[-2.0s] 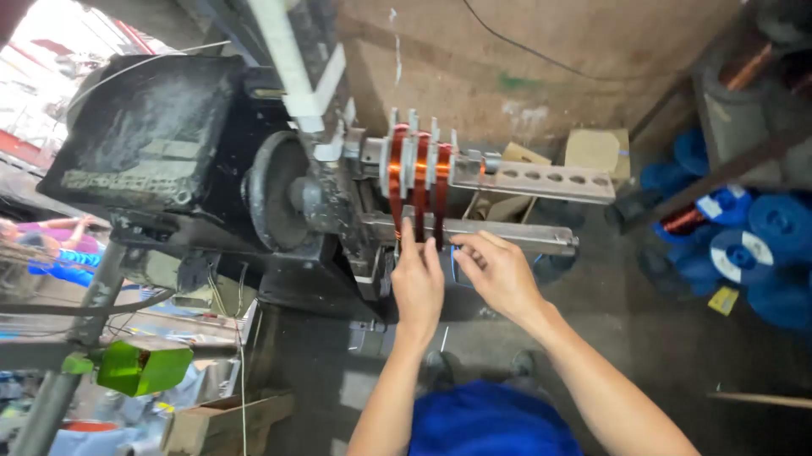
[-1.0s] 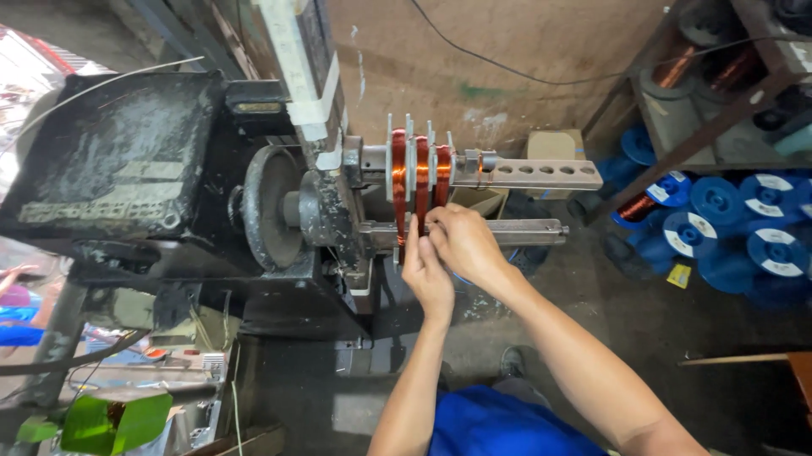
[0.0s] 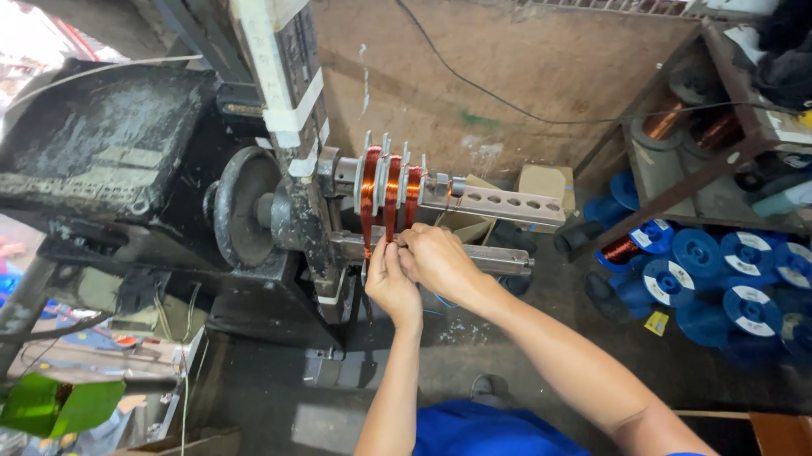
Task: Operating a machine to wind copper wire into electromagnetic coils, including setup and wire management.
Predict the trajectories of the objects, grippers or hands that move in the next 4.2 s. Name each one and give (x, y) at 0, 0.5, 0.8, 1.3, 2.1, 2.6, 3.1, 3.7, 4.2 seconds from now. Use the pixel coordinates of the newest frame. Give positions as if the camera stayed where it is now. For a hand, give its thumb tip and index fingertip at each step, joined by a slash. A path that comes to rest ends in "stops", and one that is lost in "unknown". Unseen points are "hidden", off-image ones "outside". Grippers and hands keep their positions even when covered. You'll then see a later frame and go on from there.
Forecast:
right hand: (402, 255)/(406, 252) (388, 245)/(389, 245) (387, 241)/(382, 223) (404, 254)/(396, 224) (386, 244)/(374, 234) (407, 256)/(397, 229) (391, 251)/(395, 244) (400, 243)/(395, 248) (401, 241)/(385, 237)

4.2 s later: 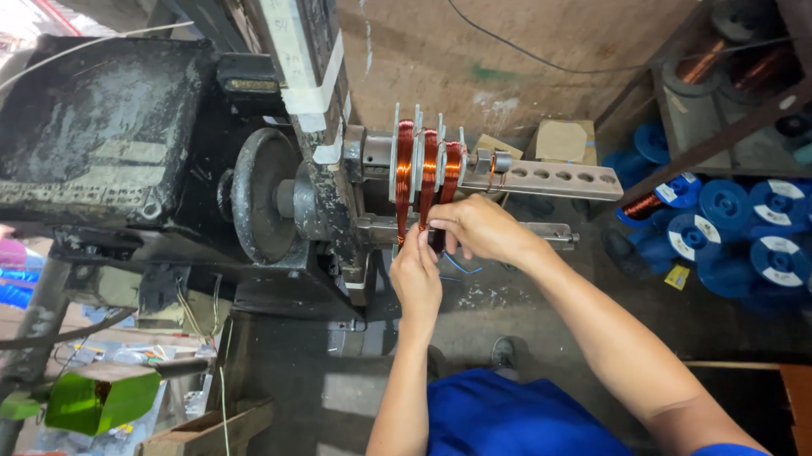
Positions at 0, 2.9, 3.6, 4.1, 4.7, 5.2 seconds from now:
short copper tie wire: hidden outside (485, 237) (441, 210) stops
left hand: (420, 235)/(423, 225) (501, 356)/(488, 353) (452, 230)/(434, 212) (443, 216)/(439, 210) (448, 228)/(435, 204) (439, 224)/(430, 202)
right hand: (435, 223)/(416, 219) outside (494, 245)/(480, 232) (447, 207)/(435, 207) (443, 211)/(444, 211) (443, 213)/(441, 209)

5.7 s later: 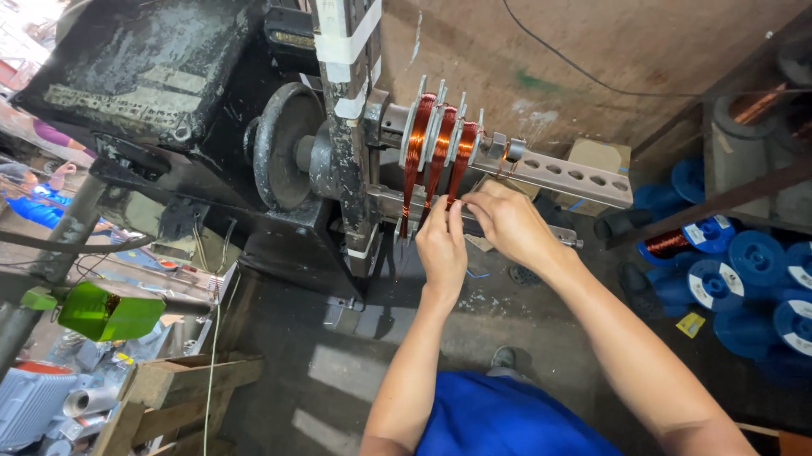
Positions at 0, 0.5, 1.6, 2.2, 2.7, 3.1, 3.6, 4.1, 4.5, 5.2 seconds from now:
right hand: (468, 206)/(464, 201) (450, 201)/(451, 201) (459, 200)/(454, 197) (456, 207)/(457, 199) (449, 203)/(446, 196) (439, 206)/(444, 199) (444, 202)/(447, 200) (449, 204)/(456, 207) (471, 199)/(460, 196) (448, 201)/(453, 201)

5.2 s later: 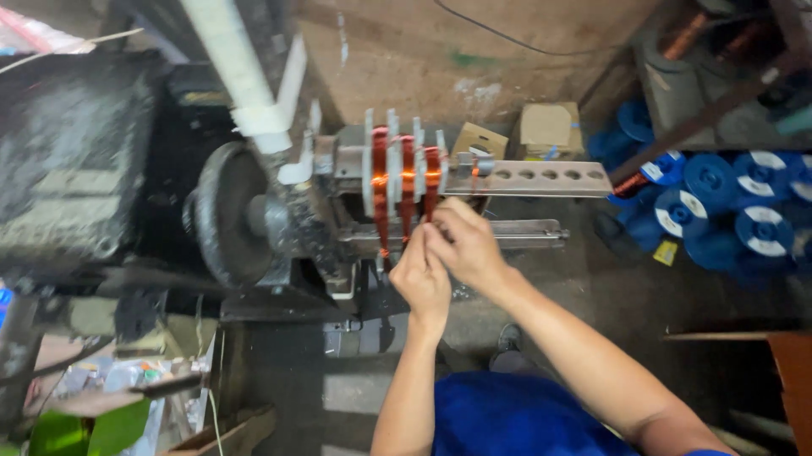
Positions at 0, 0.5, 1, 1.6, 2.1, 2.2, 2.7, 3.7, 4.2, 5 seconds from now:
copper wire lead end: (475, 172) (475, 172) (475, 172) (473, 173) (468, 181) (469, 181) (452, 180) (459, 136) (497, 181) (447, 232)
left hand: (431, 237)/(428, 222) (470, 331)/(470, 321) (473, 201)/(457, 193) (471, 192)/(473, 195) (483, 209)/(487, 210) (486, 214)/(486, 212) (480, 212)/(479, 218) (502, 407)/(493, 411) unknown
right hand: (422, 225)/(427, 223) (588, 324)/(578, 300) (656, 360)/(639, 346) (479, 158)/(471, 148) (524, 238)/(521, 238) (538, 286)/(533, 282) (481, 182)/(457, 178) (584, 80)/(568, 100) (645, 180)/(622, 183) (647, 282)/(659, 247)

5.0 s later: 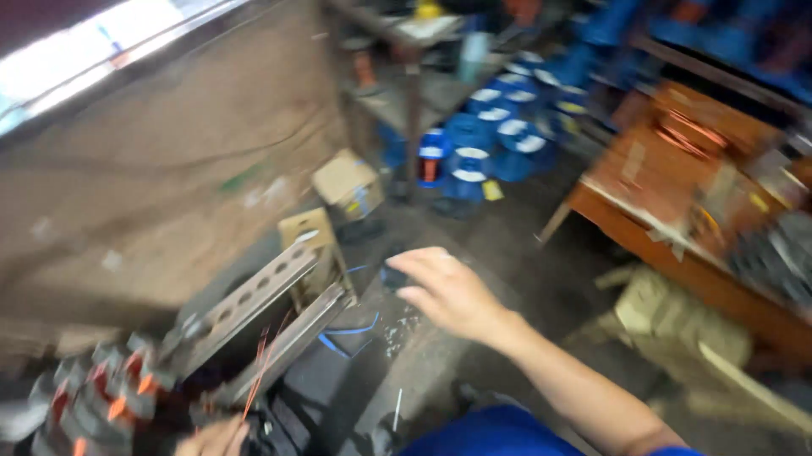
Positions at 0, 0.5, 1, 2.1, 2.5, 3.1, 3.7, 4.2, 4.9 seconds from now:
copper wire lead end: (258, 377) (236, 412) (227, 396) (259, 380) (255, 417) (248, 419) (258, 413) (240, 403) (225, 392)
left hand: (243, 414)/(243, 406) (225, 427)/(234, 422) (199, 439)/(211, 424) (207, 429)/(218, 418) (215, 430)/(216, 414) outside/(201, 440) outside/(219, 439) (191, 448)/(206, 435) (184, 443)/(193, 431)
right hand: (399, 298)/(385, 268) (213, 416)/(218, 418) (207, 403)/(229, 384) (281, 369)/(255, 359) outside outside outside (242, 453)/(239, 427) (203, 430)/(216, 439)

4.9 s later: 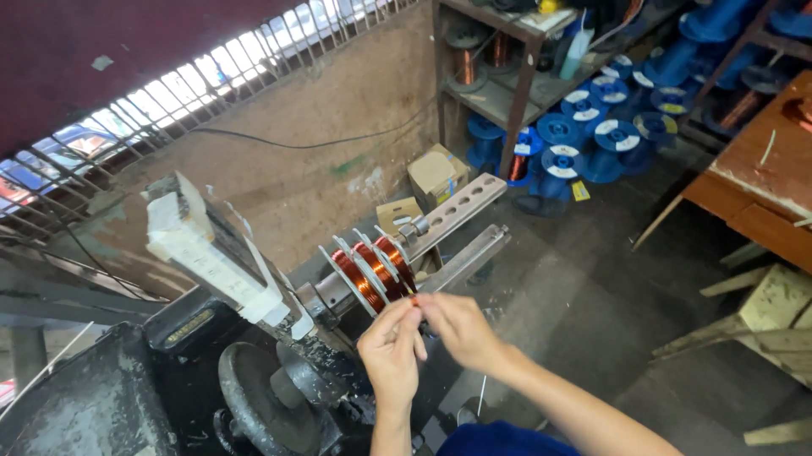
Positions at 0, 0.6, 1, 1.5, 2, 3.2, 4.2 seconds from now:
copper wire lead end: (415, 300) (430, 304) (418, 287) (428, 283) (418, 273) (429, 279) (429, 279)
left hand: (417, 314)/(422, 306) (428, 307)/(440, 306) (423, 295)/(427, 283) (420, 307)/(434, 282) (407, 286)/(402, 274) (523, 321)/(531, 330) (406, 377)/(378, 357)
right hand: (425, 310)/(427, 324) (428, 292)/(428, 295) (436, 308)/(416, 283) (436, 303)/(425, 258) (415, 283)/(405, 269) (565, 232)/(542, 222) (486, 258)/(483, 272)

